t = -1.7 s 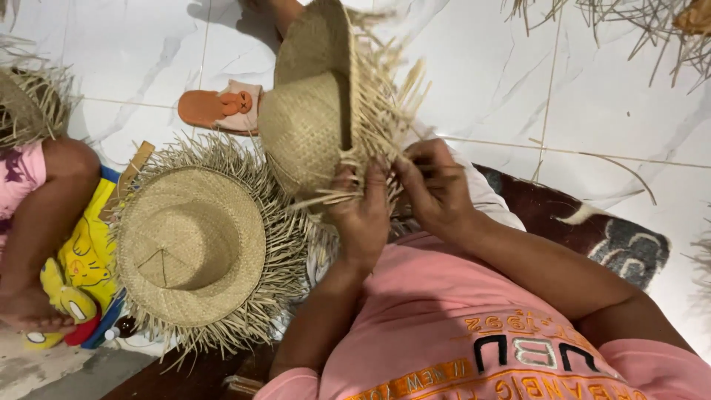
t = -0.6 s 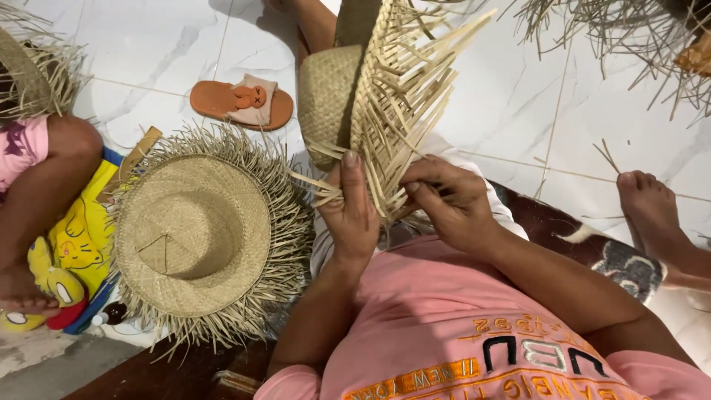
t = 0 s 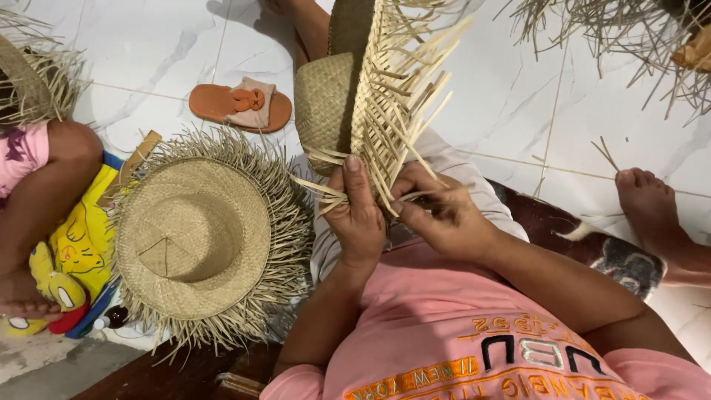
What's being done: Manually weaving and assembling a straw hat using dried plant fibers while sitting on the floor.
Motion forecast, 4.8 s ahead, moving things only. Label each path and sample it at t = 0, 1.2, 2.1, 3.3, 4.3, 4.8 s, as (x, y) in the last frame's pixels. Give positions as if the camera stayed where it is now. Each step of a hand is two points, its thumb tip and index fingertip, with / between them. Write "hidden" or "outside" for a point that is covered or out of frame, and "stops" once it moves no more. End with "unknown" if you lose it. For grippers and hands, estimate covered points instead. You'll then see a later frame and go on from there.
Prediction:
partly woven straw hat: (358, 102) (360, 98) (363, 98) (363, 97) (372, 104) (379, 117)
left hand: (348, 157)/(375, 183) (394, 177)/(384, 158) (370, 162)/(380, 157) (379, 169)/(384, 169) (422, 189)/(419, 178) (456, 285)/(457, 247)
right hand: (396, 207)/(395, 201) (406, 168)/(405, 159) (392, 205)/(390, 191) (404, 193)/(401, 187) (436, 158)/(433, 154) (437, 174)/(445, 165)

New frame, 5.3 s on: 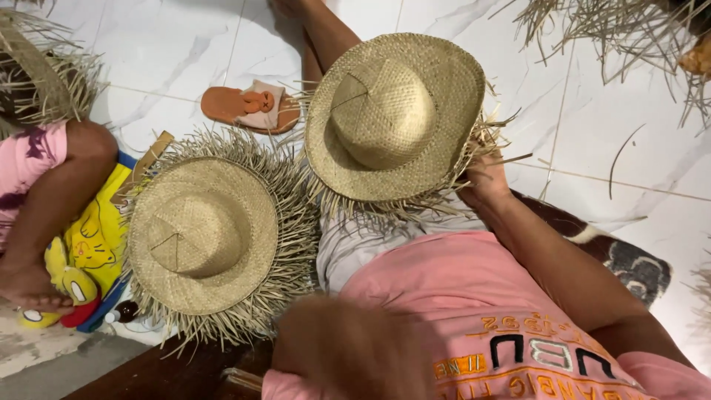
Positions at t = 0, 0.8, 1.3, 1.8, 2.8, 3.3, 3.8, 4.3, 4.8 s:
partly woven straw hat: (393, 118) (402, 126) (404, 135) (441, 109) (392, 111) (415, 105) (436, 91) (397, 104) (379, 110)
right hand: (473, 167)/(468, 146) (485, 134)/(468, 136) (491, 142)/(470, 138) (482, 181)/(498, 143) (426, 190)/(422, 184) (432, 222)/(429, 218) (434, 196)/(436, 187) (473, 199)/(462, 205) (430, 191)/(429, 192)

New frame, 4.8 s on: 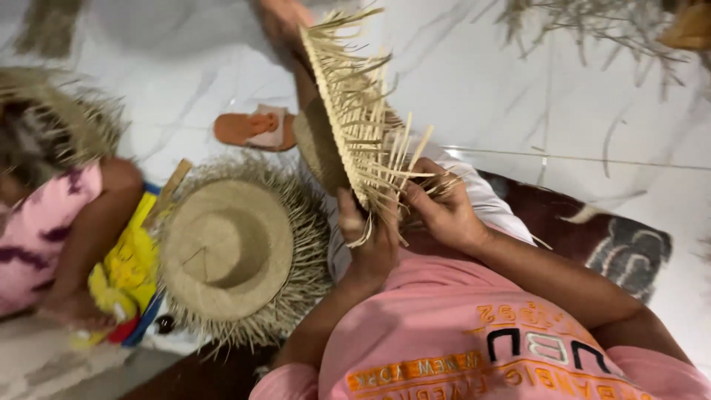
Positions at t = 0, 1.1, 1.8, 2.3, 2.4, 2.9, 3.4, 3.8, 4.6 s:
partly woven straw hat: (344, 122) (360, 120) (345, 124) (348, 122) (354, 124) (348, 119) (353, 124) (359, 119) (358, 117)
left hand: (385, 206)/(373, 185) (365, 177)/(381, 187) (374, 188)/(363, 167) (360, 191)/(345, 176) (363, 196)/(346, 177) (355, 189)/(349, 167) (377, 199)/(355, 180) (364, 197)/(362, 176) (368, 181)/(380, 175)
right hand: (403, 189)/(402, 190) (386, 219)/(386, 212) (399, 201)/(393, 190) (401, 207)/(398, 209) (402, 214)/(401, 214) (397, 220)/(392, 213) (397, 215)/(396, 207) (411, 195)/(409, 201) (406, 219)/(406, 208)

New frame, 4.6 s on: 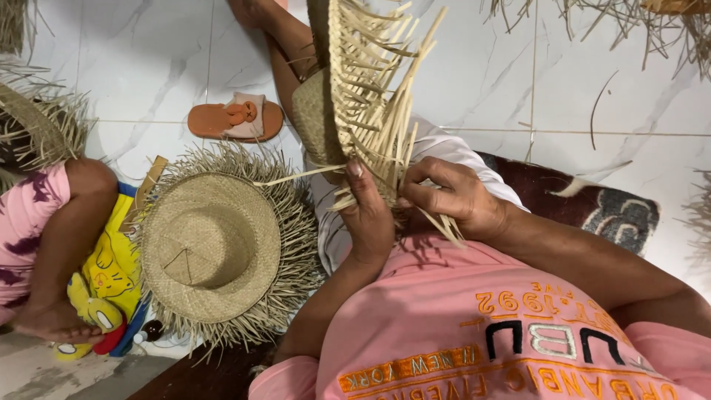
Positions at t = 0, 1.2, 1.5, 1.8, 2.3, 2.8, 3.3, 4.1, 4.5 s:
partly woven straw hat: (349, 100) (347, 100) (355, 105) (351, 103) (353, 105) (353, 101) (354, 101) (344, 108) (330, 112)
left hand: (361, 171)/(374, 163) (372, 176)/(363, 162) (371, 177)/(381, 172) (373, 174)/(385, 175) (370, 179)/(383, 175) (366, 178)/(381, 178) (360, 175)/(383, 188) (380, 171)/(357, 146) (343, 175)/(348, 166)
right hand: (402, 211)/(403, 199) (398, 205)/(398, 201) (400, 200)/(406, 196) (405, 184)/(404, 179) (415, 196)/(409, 198) (407, 200)/(403, 201) (400, 211)/(394, 199) (393, 211)/(398, 195) (407, 190)/(396, 193)

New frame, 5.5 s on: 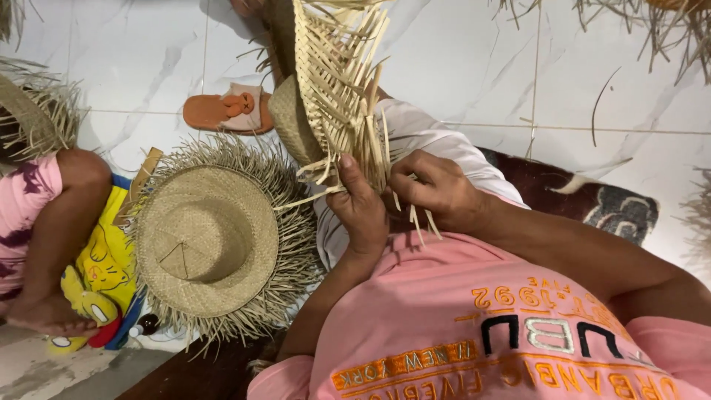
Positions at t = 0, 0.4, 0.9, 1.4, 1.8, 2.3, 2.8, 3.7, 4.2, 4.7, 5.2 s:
partly woven straw hat: (325, 94) (324, 96) (326, 98) (328, 100) (327, 99) (326, 98) (334, 99) (329, 110) (332, 112) (328, 115) (307, 115)
left hand: (349, 166)/(367, 169) (349, 166)/(362, 170) (357, 172)/(357, 164) (370, 167)/(375, 164) (372, 174)/(363, 161) (372, 173)/(363, 161) (380, 184)/(374, 169) (369, 187)/(357, 172) (368, 185)/(362, 173) (369, 190)/(362, 180) (359, 201)/(366, 183)
right hand: (389, 196)/(389, 186) (400, 166)/(394, 168) (394, 200)/(388, 192) (394, 195)/(393, 178) (406, 166)/(400, 166) (397, 203)/(390, 194) (396, 188)/(395, 184) (399, 191)/(392, 192) (389, 203)/(387, 196) (396, 174)/(396, 180) (397, 221)/(386, 212)

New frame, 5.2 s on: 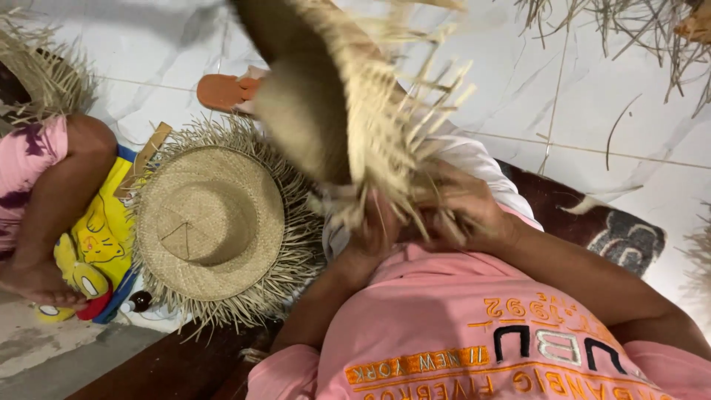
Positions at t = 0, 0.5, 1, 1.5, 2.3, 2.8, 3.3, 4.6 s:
left hand: (374, 193)/(383, 176) (370, 172)/(367, 154) (376, 171)/(369, 151) (378, 174)/(371, 147) (377, 169)/(390, 168) (378, 169)/(391, 172) (378, 166)/(387, 169) (374, 188)/(374, 161)
right hand: (423, 215)/(411, 204) (410, 214)/(408, 210) (404, 196)/(404, 192) (416, 179)/(415, 178) (411, 190)/(408, 189) (421, 168)/(420, 163) (424, 170)/(418, 167) (428, 184)/(417, 186)

